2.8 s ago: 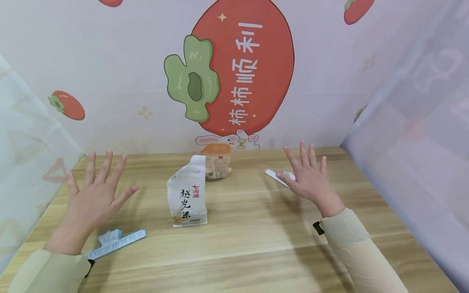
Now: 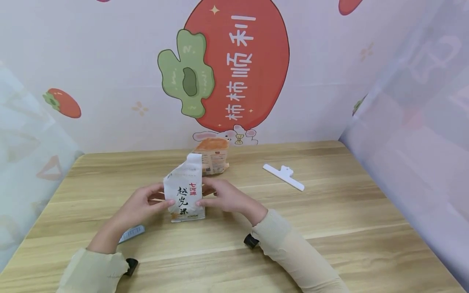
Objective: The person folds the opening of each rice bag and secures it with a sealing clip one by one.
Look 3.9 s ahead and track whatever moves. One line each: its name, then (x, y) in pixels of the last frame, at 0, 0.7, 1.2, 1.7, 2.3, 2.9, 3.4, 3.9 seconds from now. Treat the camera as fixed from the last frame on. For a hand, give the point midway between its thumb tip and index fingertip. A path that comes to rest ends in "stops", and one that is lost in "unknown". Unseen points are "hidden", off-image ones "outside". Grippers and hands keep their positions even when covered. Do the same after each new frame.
white rice bag: (184, 191) (196, 195) (209, 201) (223, 206) (230, 212) stops
left hand: (174, 197) (184, 203) (196, 207) (207, 214) (212, 221) (214, 224) (206, 203) (210, 207)
right hand: (193, 195) (202, 199) (214, 203) (228, 209) (236, 218) (238, 220) (233, 191) (223, 196)

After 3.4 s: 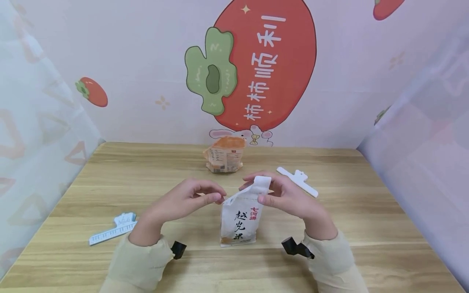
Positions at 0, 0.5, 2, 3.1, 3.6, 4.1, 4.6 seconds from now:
left hand: (223, 201) (227, 205) (239, 208) (239, 206) (232, 210) (228, 209) (228, 208)
right hand: (251, 192) (240, 196) (251, 199) (250, 198) stops

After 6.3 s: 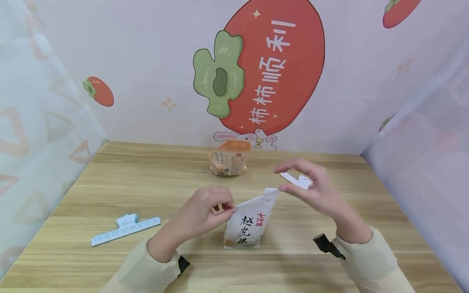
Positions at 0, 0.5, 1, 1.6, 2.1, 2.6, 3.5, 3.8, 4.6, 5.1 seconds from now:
white sealing clip: (301, 182) (301, 182) (301, 182) (301, 184) (301, 185) (302, 182) (298, 163) (292, 161) (269, 164) (267, 173)
right hand: (279, 181) (305, 163) (307, 171) (306, 179) (305, 182) (305, 176) (302, 160) (297, 157) (272, 162) (268, 172)

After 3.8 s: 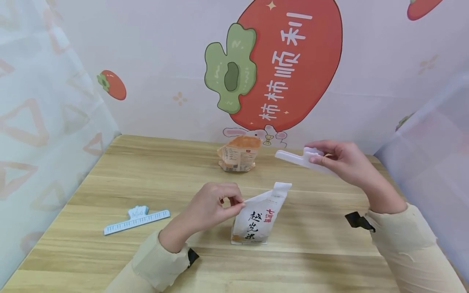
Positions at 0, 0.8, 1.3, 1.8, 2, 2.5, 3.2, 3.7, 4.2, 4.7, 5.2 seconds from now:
white sealing clip: (306, 160) (282, 163) (280, 171) (278, 179) (275, 184) (269, 184) (267, 183) (266, 185) (266, 187) (268, 186) (273, 185)
right hand: (309, 155) (284, 160) (280, 170) (277, 180) (275, 182) (268, 185) (267, 188) (265, 190) (263, 192) (268, 182) (285, 194)

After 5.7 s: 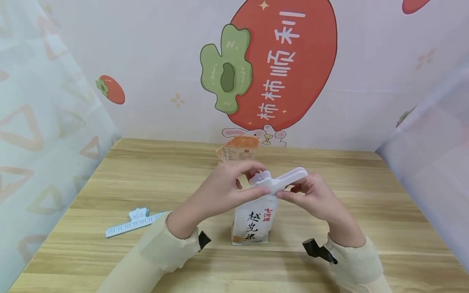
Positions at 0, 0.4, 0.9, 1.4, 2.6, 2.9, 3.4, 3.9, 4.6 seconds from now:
white rice bag: (254, 216) (255, 217) (257, 217) (256, 218) (258, 220) (259, 220) (257, 219) (261, 217) (281, 196)
white sealing clip: (270, 184) (271, 185) (265, 187) (259, 190) (256, 195) (255, 197) (254, 195) (260, 196) (282, 177)
left hand: (269, 184) (275, 187) (269, 191) (261, 195) (244, 213) (237, 216) (238, 225) (244, 223) (265, 202)

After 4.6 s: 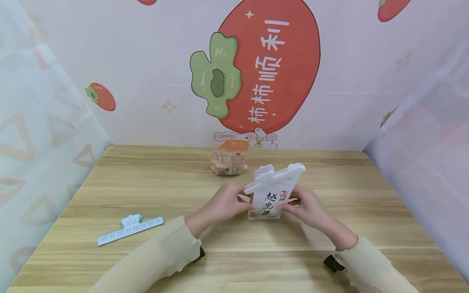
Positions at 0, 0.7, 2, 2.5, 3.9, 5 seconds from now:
white rice bag: (270, 196) (289, 175) (293, 167) stops
white sealing clip: (273, 177) (292, 156) (297, 148) stops
left hand: (256, 203) (277, 180) (281, 173) (272, 172) (202, 164) (213, 158)
right hand: (278, 202) (296, 180) (299, 173) (309, 170) (266, 178) (238, 162)

